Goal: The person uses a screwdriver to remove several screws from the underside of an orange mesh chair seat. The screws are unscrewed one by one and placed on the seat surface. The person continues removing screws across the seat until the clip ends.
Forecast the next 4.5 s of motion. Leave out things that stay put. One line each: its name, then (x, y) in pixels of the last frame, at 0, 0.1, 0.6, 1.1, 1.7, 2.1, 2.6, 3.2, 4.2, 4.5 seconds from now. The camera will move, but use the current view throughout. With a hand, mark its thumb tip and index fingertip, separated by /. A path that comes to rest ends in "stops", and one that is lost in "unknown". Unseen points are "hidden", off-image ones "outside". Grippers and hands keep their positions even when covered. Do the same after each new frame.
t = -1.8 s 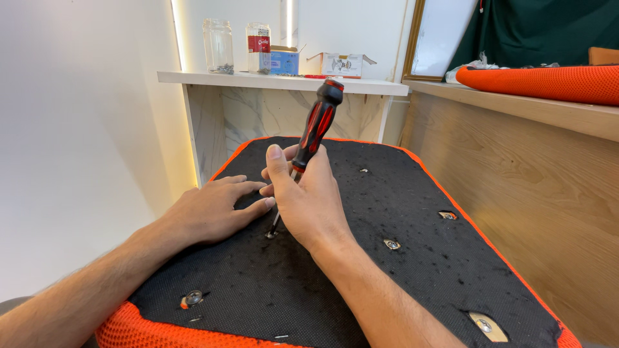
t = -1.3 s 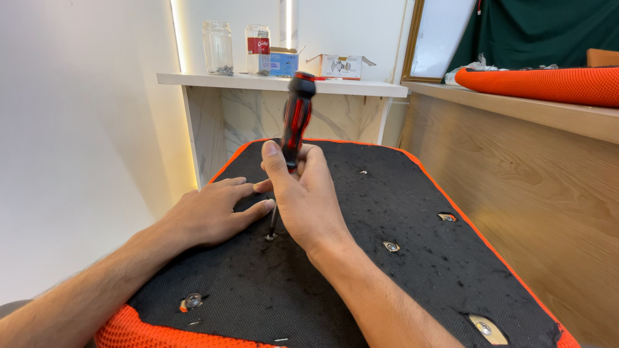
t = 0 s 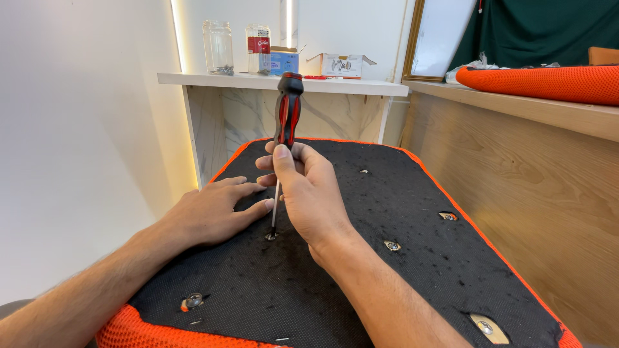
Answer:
red and black screwdriver: (283, 148) (285, 152) (292, 153) (307, 158) (300, 156) (313, 157) (298, 154) (292, 152) (283, 149) (300, 155)
right hand: (280, 145)/(267, 150) (268, 146)/(273, 152) (275, 146)/(281, 149) (289, 145)/(279, 153) (297, 143)/(280, 153) (303, 144)/(292, 155) (290, 145)/(272, 158) (293, 140)/(274, 151) (276, 147)/(279, 150) (296, 150)/(280, 152)

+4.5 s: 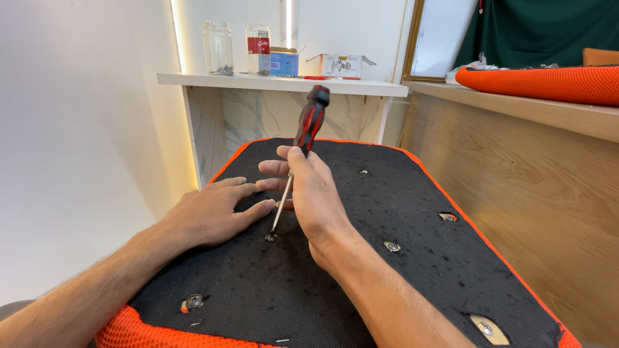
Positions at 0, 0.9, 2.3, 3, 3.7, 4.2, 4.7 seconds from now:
red and black screwdriver: (299, 155) (305, 152) (444, 201) (487, 176) (474, 166) (484, 166) (466, 165)
orange mesh chair seat with black underside: (333, 243) (333, 243) (320, 230) (321, 224) stops
small metal screw: (271, 237) (270, 237) (274, 210) stops
small metal screw: (486, 329) (486, 329) (486, 329) (486, 329) (450, 276) (445, 273) (445, 276)
left hand: (269, 205)/(258, 188) (274, 227)/(272, 176) (245, 195)/(219, 179) (393, 312)/(409, 273) (399, 298)/(433, 275) (397, 290)/(431, 271) (391, 292)/(427, 272)
right hand: (295, 149)/(279, 152) (292, 154)/(282, 141) (428, 186)/(423, 208) (489, 144)/(459, 159) (480, 133)/(449, 151) (493, 131)/(464, 149) (503, 120)/(455, 153)

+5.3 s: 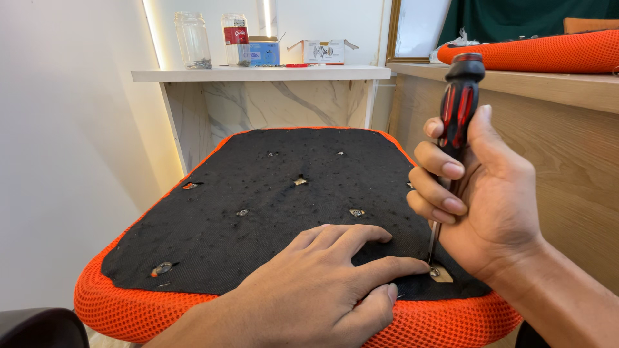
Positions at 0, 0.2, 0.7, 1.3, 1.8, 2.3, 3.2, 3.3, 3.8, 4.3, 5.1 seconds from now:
red and black screwdriver: (451, 150) (465, 153) (470, 154) (437, 156) (437, 156) (435, 161) (420, 164) (428, 161) (446, 164) (460, 168) (414, 173)
left hand: (382, 297)/(417, 269) (380, 299)/(417, 268) (380, 298)/(417, 267) (439, 287)/(423, 265) (433, 277)/(414, 265) (432, 277)/(410, 268) (421, 276)/(401, 267) (423, 276)/(404, 265) (423, 275)/(407, 266) (422, 280)/(407, 272) (418, 277)/(401, 263)
right hand: (491, 102)/(437, 133) (513, 97)/(462, 145) (524, 94)/(467, 152) (445, 123)/(419, 130) (450, 122)/(441, 113) (467, 123)/(411, 142) (418, 144)/(397, 157) (435, 136)/(400, 154) (453, 67)/(437, 101) (503, 32)/(462, 118) (434, 129)/(403, 161)

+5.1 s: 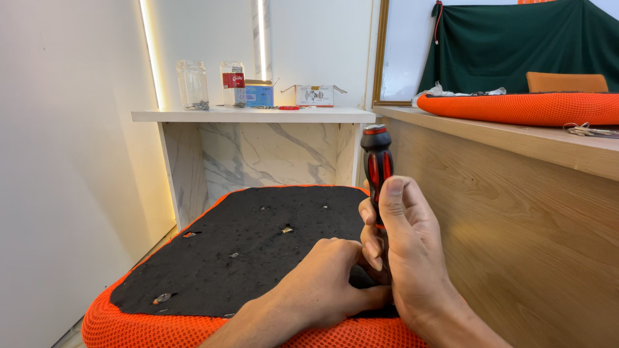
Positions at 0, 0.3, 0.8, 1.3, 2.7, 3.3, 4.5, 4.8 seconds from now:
red and black screwdriver: (382, 208) (390, 207) (396, 205) (401, 200) (406, 204) (404, 202) (398, 204) (397, 202)
left hand: (390, 299)/(378, 286) (392, 300)/(376, 286) outside/(374, 288) outside/(377, 281) (393, 332)/(377, 286) (398, 327)/(378, 285) (382, 295)/(381, 286) (386, 298)/(382, 286)
right hand: (395, 173)/(374, 198) (420, 174)/(369, 193) (426, 171)/(378, 185) (436, 170)/(389, 186) (438, 171)/(392, 189) (432, 171)/(388, 185) (422, 175)/(386, 190) (428, 170)/(386, 191)

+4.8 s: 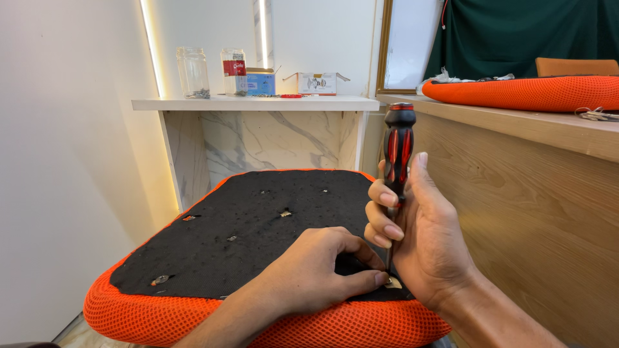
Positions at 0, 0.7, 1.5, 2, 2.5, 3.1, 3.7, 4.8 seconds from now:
red and black screwdriver: (395, 187) (395, 184) (384, 184) (381, 183) (381, 179) (372, 180) (367, 179) (373, 178)
small metal screw: (389, 281) (387, 277) (379, 274) (377, 273) stops
left hand: (382, 284)/(378, 273) (360, 279)/(362, 255) (349, 276)/(355, 255) (347, 274)/(355, 254) (346, 272)/(354, 252) (345, 272)/(347, 254) (347, 272)/(347, 255) (345, 271)/(352, 251)
right hand: (427, 154)/(383, 176) (418, 155)/(381, 170) (415, 154)/(364, 170) (403, 155)/(370, 179) (410, 159)/(367, 178) (400, 163)/(355, 181) (389, 168)/(353, 182) (400, 161)/(353, 180)

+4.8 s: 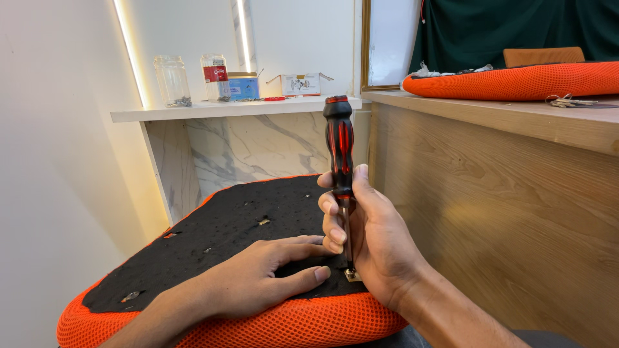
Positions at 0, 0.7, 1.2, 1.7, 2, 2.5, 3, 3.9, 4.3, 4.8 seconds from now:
right hand: (367, 164)/(324, 185) (371, 152)/(340, 185) (357, 170)/(330, 179) (371, 164)/(327, 182) (361, 162)/(321, 183) (361, 163)/(337, 186) (361, 157)/(322, 179) (343, 169)/(331, 186) (360, 163)/(329, 183) (362, 164)/(338, 191)

